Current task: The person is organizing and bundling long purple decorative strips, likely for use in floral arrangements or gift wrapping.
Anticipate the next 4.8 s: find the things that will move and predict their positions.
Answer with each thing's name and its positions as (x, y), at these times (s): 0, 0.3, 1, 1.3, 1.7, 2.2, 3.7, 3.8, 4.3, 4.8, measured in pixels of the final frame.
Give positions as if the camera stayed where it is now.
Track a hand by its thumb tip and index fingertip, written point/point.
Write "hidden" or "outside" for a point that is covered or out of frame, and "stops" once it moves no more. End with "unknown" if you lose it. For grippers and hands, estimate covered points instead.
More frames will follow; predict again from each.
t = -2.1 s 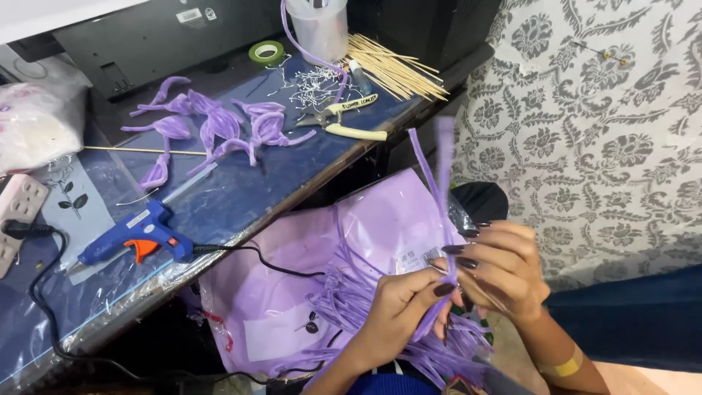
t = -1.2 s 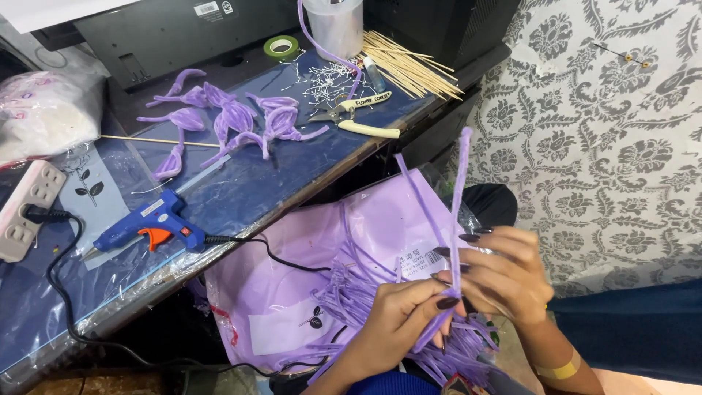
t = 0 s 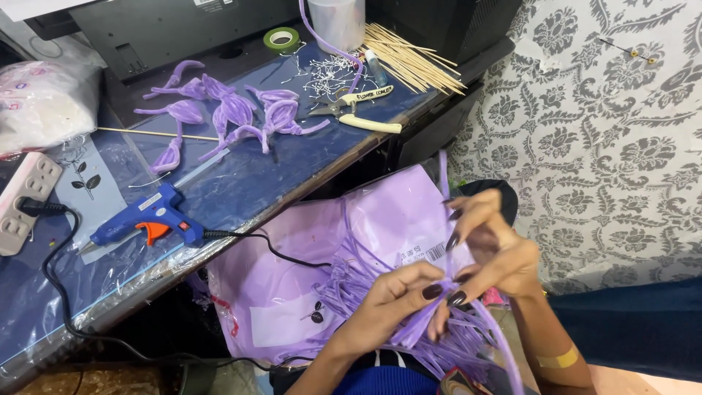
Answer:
twisted purple pipe cleaner bundle: (446, 286) (435, 277) (423, 293) (418, 294) (363, 248) (386, 249) (359, 230) (365, 231) (367, 234) (371, 234)
left hand: (434, 294)/(450, 292) (427, 281)/(435, 266) (417, 293)/(414, 287) (398, 283)/(402, 291) (377, 256)/(386, 253) (399, 269)/(407, 257) (355, 233)/(346, 216) (359, 237)/(352, 219) (355, 238)/(354, 223) (356, 236)/(359, 224)
right hand: (462, 296)/(465, 294) (475, 284)/(447, 270) (455, 298)/(452, 313) (538, 326)/(535, 334) (522, 309)/(504, 315) (402, 282)/(391, 281) (394, 258)/(407, 258) (378, 267)/(388, 250) (386, 265)/(384, 261) (394, 259)/(396, 263)

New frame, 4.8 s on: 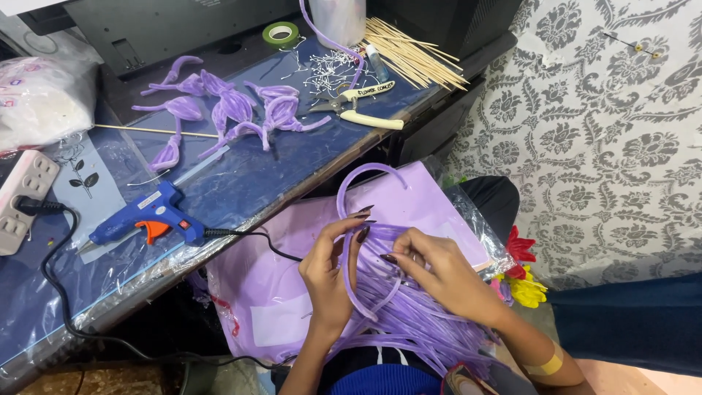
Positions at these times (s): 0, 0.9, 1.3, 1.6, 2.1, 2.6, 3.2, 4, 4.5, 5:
twisted purple pipe cleaner bundle: (373, 232) (379, 228) (379, 232) (377, 235) (375, 234) (372, 237) (371, 244) (372, 252) stops
left hand: (358, 233)/(361, 222) (374, 227)/(363, 214) (377, 233)/(365, 220) (374, 236)/(364, 225) (362, 237)/(357, 223) (375, 240)/(330, 198) (369, 238)/(367, 227) stops
right hand: (396, 257)/(398, 260) (404, 246)/(405, 257) (402, 256)/(411, 269) (401, 268)/(401, 283) (396, 252)/(388, 253) (384, 262)/(370, 277) (379, 271)/(372, 273) (375, 271)/(381, 263) (388, 258)/(387, 259) (380, 256)/(380, 260)

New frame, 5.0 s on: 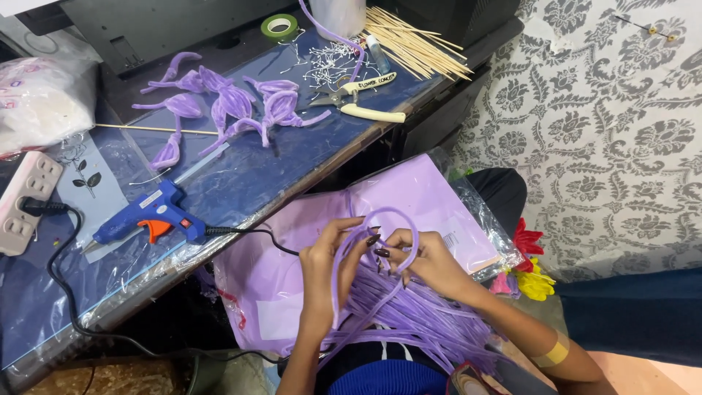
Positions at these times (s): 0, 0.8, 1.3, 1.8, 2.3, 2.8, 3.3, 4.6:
twisted purple pipe cleaner bundle: (373, 246) (375, 249) (386, 249) (384, 250) (387, 252) (385, 250) (388, 253) (382, 247)
left hand: (367, 239)/(366, 222) (374, 239)/(374, 231) (381, 252)/(381, 244) (376, 243)/(382, 240) (383, 238)/(383, 235) (380, 236)/(377, 233) (384, 239)/(380, 244) (381, 232)/(378, 231)
right hand: (381, 252)/(380, 256) (380, 265)/(378, 255) (409, 252)/(403, 259) (404, 252)/(400, 259) (390, 264)/(390, 270) (391, 253)/(387, 244) (392, 267)/(392, 274) (381, 260)/(371, 273)

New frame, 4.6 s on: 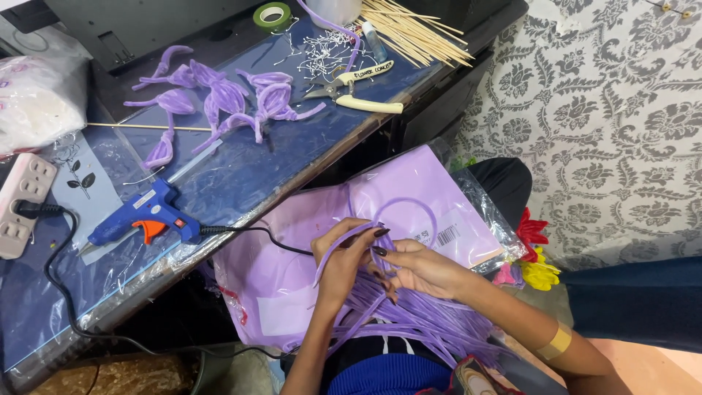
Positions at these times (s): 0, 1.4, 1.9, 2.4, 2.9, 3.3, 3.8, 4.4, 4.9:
twisted purple pipe cleaner bundle: (381, 241) (379, 242) (383, 231) (378, 234) (376, 234) (373, 237) (376, 243) (384, 252) (367, 241)
left hand: (378, 226)/(376, 225) (372, 228)/(370, 228) (382, 228)/(360, 217) (373, 232)/(377, 216) (373, 233)/(374, 209) (379, 237)/(381, 214) (374, 244)/(370, 208) (380, 251)/(389, 220) (364, 239)/(359, 207)
right hand: (380, 254)/(370, 267) (372, 263)/(385, 281) (375, 250)/(386, 275) (383, 246)/(385, 248) (382, 253)/(377, 238) (384, 253)/(370, 262) (439, 192)/(408, 220) (415, 220)/(410, 217) (401, 251)/(391, 235)

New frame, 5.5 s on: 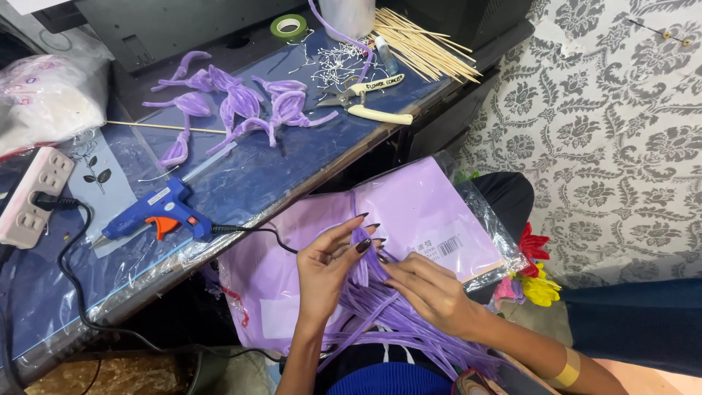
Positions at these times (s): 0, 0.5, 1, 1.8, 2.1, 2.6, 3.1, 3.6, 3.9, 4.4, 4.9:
twisted purple pipe cleaner bundle: (365, 253) (371, 261) (382, 257) (383, 254) (385, 251) (387, 251) (387, 243) (409, 230) (413, 224) stops
left hand: (366, 246)/(360, 219) (369, 248)/(366, 231) (379, 245)/(382, 228) (379, 244)/(388, 232) (385, 245)/(391, 231) (378, 255)/(391, 225) (380, 244)/(375, 212) (366, 243)/(366, 237) (373, 246)/(374, 241) (388, 250)/(388, 247) (398, 255)/(399, 250)
right hand: (387, 285)/(384, 264) (392, 285)/(393, 280) (386, 272)/(388, 271) (382, 254)/(391, 265) (387, 257)/(393, 281) (382, 265)/(394, 285) (383, 256)/(379, 266) (406, 244)/(401, 258) (406, 231)/(391, 237) (403, 234)/(398, 244) (402, 232)/(389, 234)

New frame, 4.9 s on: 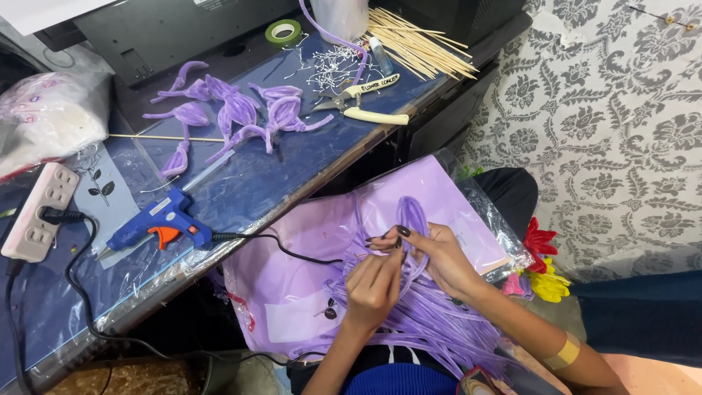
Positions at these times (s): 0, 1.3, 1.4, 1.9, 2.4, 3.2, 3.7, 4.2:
twisted purple pipe cleaner bundle: (411, 226) (391, 250) (398, 247) (395, 258) (398, 256) (388, 261) (418, 266) (429, 284)
left hand: (397, 257)/(399, 252) (380, 234)/(370, 227) (389, 240)/(380, 228) (391, 250)/(389, 232) (380, 249)/(396, 247) (370, 239)/(383, 231) (420, 279)/(437, 293) (437, 295)/(448, 325)
right hand: (402, 233)/(390, 235) (387, 269)/(401, 294) (391, 261)/(403, 285) (385, 274)/(401, 293) (392, 278)/(394, 297) (395, 288)/(407, 305) (431, 254)/(408, 248) (438, 274)/(427, 275)

